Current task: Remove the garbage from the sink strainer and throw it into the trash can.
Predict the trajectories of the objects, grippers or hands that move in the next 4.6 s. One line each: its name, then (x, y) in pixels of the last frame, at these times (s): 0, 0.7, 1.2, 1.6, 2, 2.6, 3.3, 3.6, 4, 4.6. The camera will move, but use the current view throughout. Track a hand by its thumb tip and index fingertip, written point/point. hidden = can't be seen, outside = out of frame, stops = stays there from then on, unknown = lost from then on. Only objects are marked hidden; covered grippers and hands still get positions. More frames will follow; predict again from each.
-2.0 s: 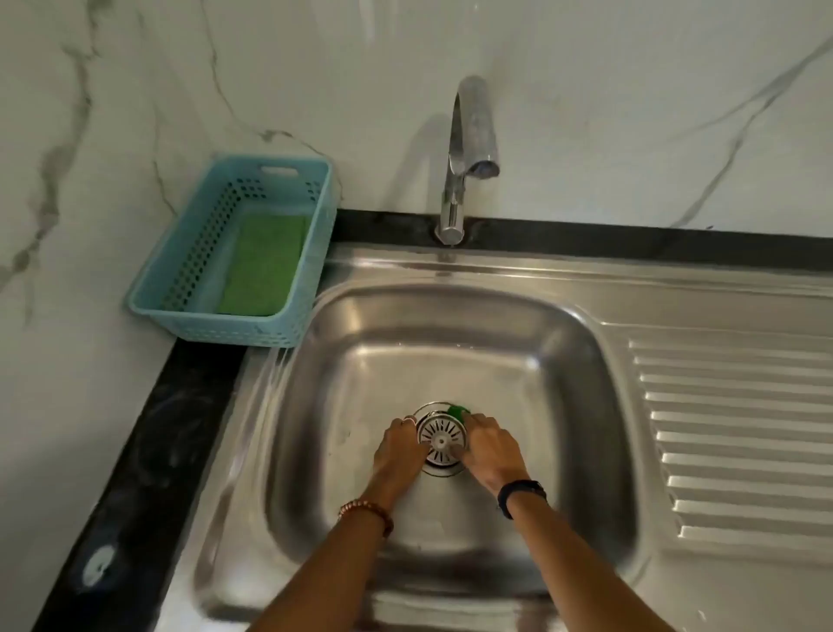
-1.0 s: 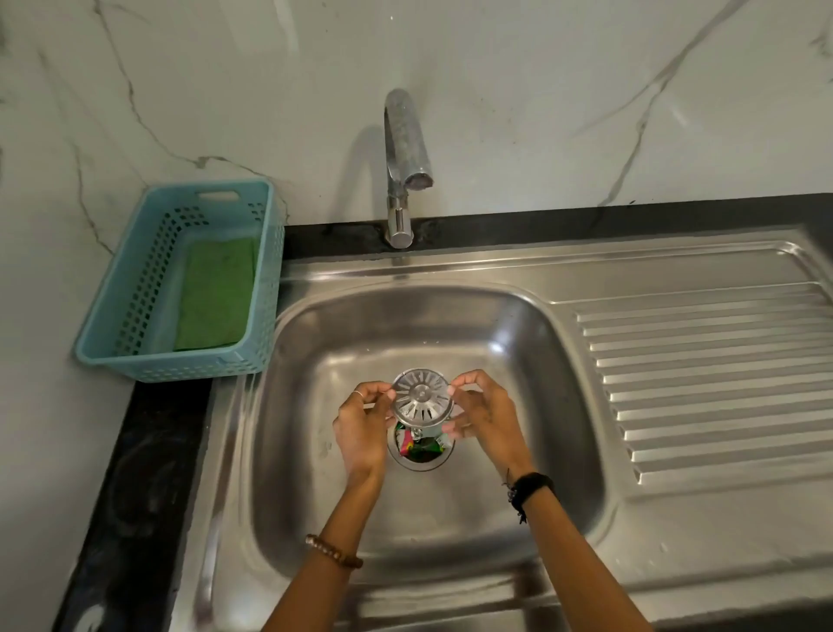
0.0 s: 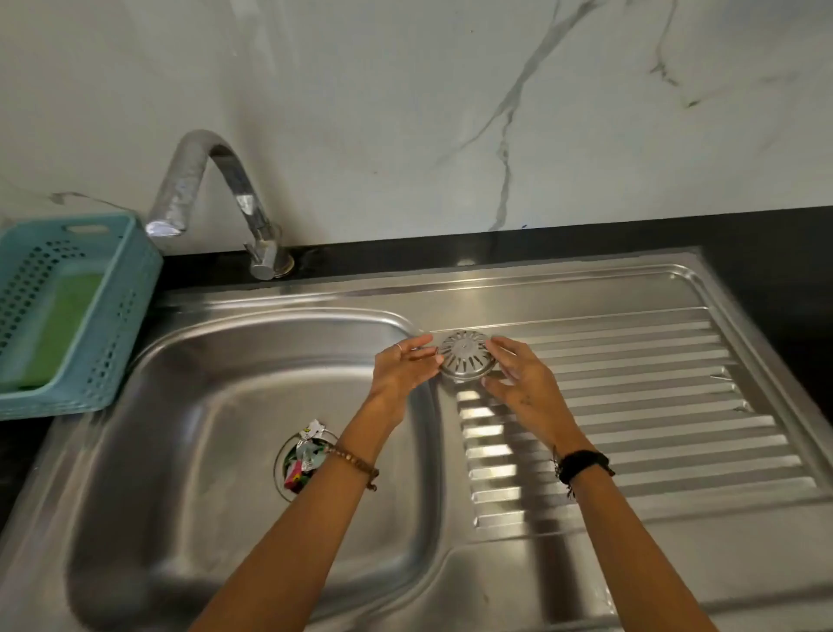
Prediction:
crumpled silver foil wrapper: (307, 451) (307, 451) (307, 451) (303, 450) (290, 438) outside outside outside hidden hidden
narrow green wrapper strip: (323, 458) (323, 458) (323, 458) (320, 458) (318, 432) outside outside outside stops
left hand: (443, 361)/(433, 340) (452, 352)/(441, 334) (280, 460)/(289, 451) (298, 451)/(290, 455) (275, 441)/(282, 439) outside outside outside outside (159, 591)/(161, 625)
right hand: (482, 381)/(481, 338) (480, 367)/(492, 328) (332, 444)/(326, 446) (321, 445)/(344, 445) (325, 433)/(330, 429) outside outside outside outside (186, 569)/(170, 588)

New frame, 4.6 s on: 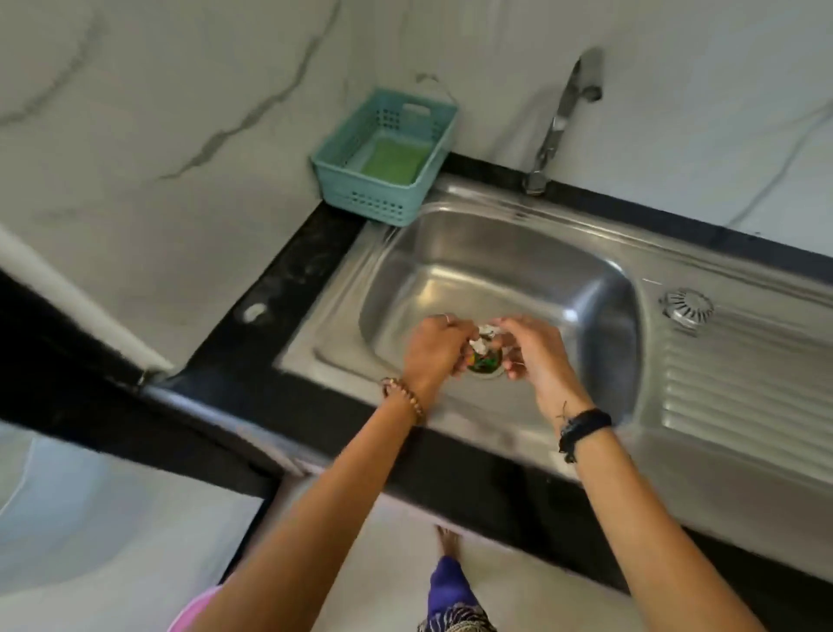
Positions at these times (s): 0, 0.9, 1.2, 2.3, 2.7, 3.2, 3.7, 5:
green and yellow candy wrapper: (484, 362) (500, 324) (469, 299) outside hidden hidden hidden hidden
small silvery wrapper scrap: hidden (469, 334) (437, 313) outside hidden hidden hidden hidden
left hand: (472, 328)/(479, 343) (466, 327)/(462, 331) (432, 309)/(436, 314) outside outside (251, 425)/(271, 454) (465, 322)/(464, 326) (430, 344)/(427, 344)
right hand: (495, 321)/(485, 326) (499, 332)/(496, 341) (459, 315)/(455, 320) outside (184, 617)/(177, 629) (276, 395)/(267, 418) (514, 330)/(507, 330) (457, 331)/(456, 341)

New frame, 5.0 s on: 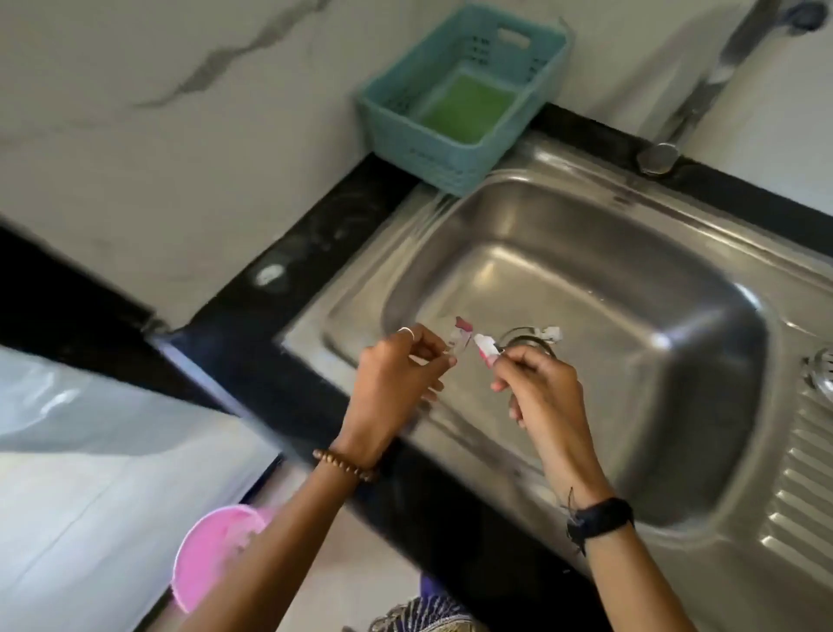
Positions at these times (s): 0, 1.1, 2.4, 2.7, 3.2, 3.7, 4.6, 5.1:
silver and red wrapper scrap: (459, 335) (221, 569) hidden hidden hidden hidden hidden hidden
pink and white wrapper scrap: (487, 348) (235, 566) hidden hidden hidden hidden hidden hidden
white printed wrapper scrap: (549, 334) (549, 334) (549, 334) (552, 332) (533, 327) (450, 339) (171, 620) hidden
small green wrapper scrap: (526, 367) (526, 367) (526, 367) (527, 367) (546, 363) (480, 325) (183, 582) (207, 572)
left hand: (452, 359)/(447, 361) (223, 586)/(222, 575) (531, 307)/(533, 314) (543, 341)/(559, 314) (533, 319)/(527, 321) (440, 341)/(441, 344) (166, 628)/outside (191, 580)/(199, 580)
right hand: (489, 352)/(485, 366) (239, 544)/(233, 549) (582, 348)/(576, 359) (541, 355)/(545, 355) (554, 355)/(552, 359) (479, 335)/(478, 347) (180, 585)/(182, 575) (211, 553)/(207, 559)

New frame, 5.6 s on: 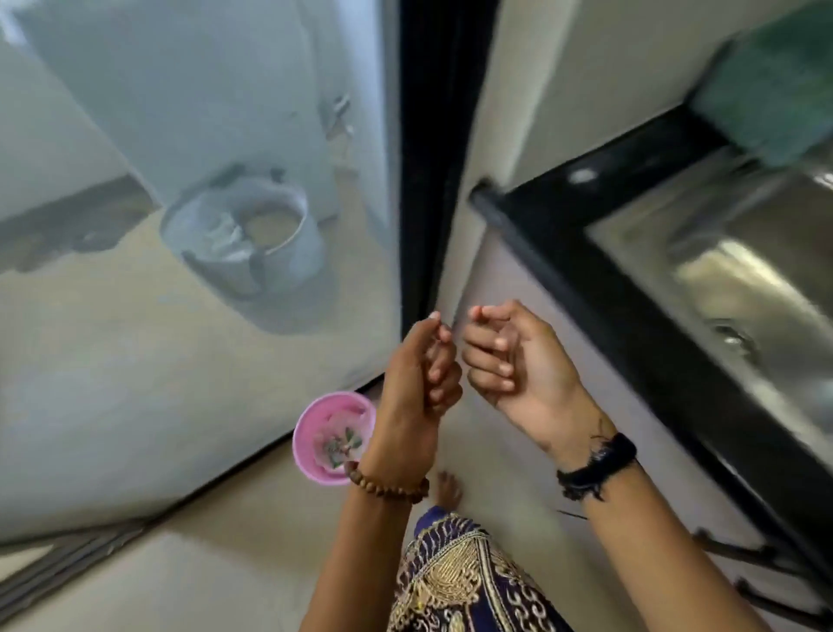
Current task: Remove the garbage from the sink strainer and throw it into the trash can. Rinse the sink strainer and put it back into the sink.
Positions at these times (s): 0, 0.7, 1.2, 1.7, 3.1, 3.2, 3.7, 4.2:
left hand: (443, 318)/(447, 346) outside outside outside (824, 267)/(824, 270) (831, 268)/(827, 270) outside outside
right hand: (481, 312)/(484, 319) outside outside outside outside outside outside outside

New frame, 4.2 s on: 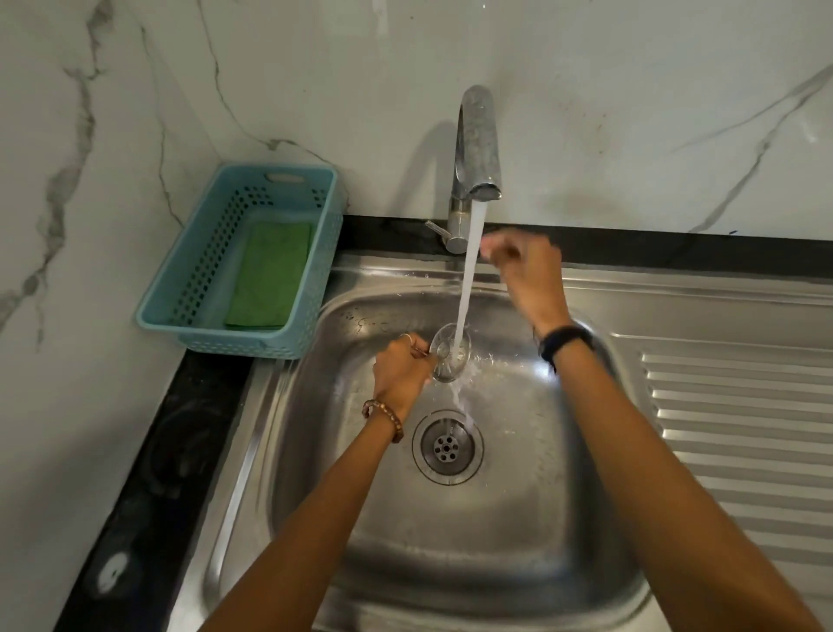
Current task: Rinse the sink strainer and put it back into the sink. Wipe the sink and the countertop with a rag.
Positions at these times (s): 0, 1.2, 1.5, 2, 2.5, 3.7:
round steel sink strainer: (449, 352) (454, 418) (451, 439) (446, 446) stops
left hand: (434, 355)/(436, 355) (430, 415)/(430, 416) (425, 437)/(429, 434) (422, 437)/(410, 406) (433, 439)/(436, 426) (212, 296)/(229, 309)
right hand: (488, 249)/(477, 244) (473, 403)/(464, 391) (472, 420)/(466, 421) (476, 431)/(468, 422) (447, 435)/(445, 428) (276, 263)/(296, 242)

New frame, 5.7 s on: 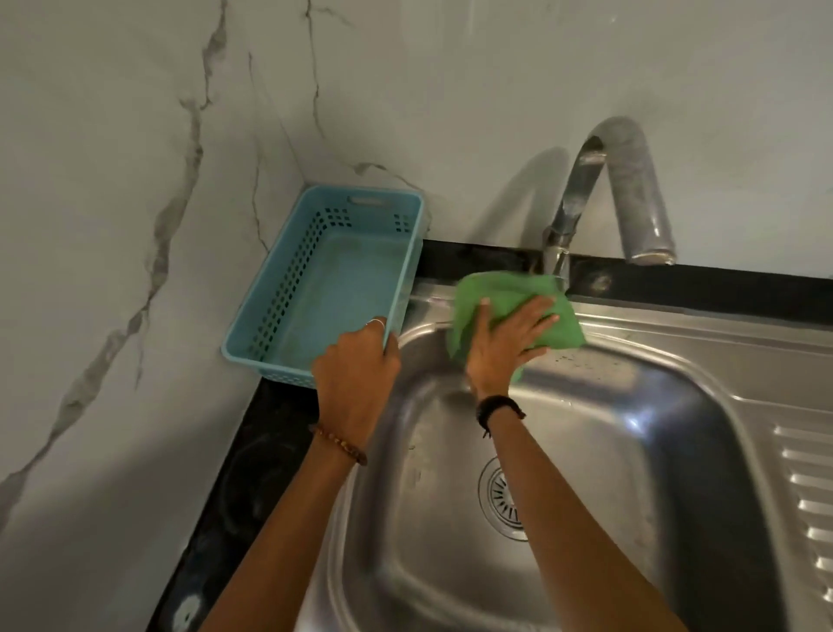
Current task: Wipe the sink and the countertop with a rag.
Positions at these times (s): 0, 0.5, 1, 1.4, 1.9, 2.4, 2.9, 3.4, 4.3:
green cleaning rag: (512, 317) (455, 319) (458, 325) (564, 337) (550, 337) (626, 338) (653, 367) (646, 350) outside
left hand: (390, 328)/(378, 335) (391, 322)/(379, 320) (397, 322)/(380, 309) (389, 334)/(370, 287) (464, 367)/(456, 298) (458, 376)/(447, 299) (461, 376)/(449, 300) (539, 381)/(531, 314) (759, 421)/(721, 364)
right hand: (465, 309)/(526, 301) (400, 323)/(407, 286) (433, 334)/(419, 303) (544, 353)/(536, 317) (522, 345)/(528, 304) (617, 365)/(608, 316) (629, 354)/(648, 323) (656, 374)/(646, 323) outside

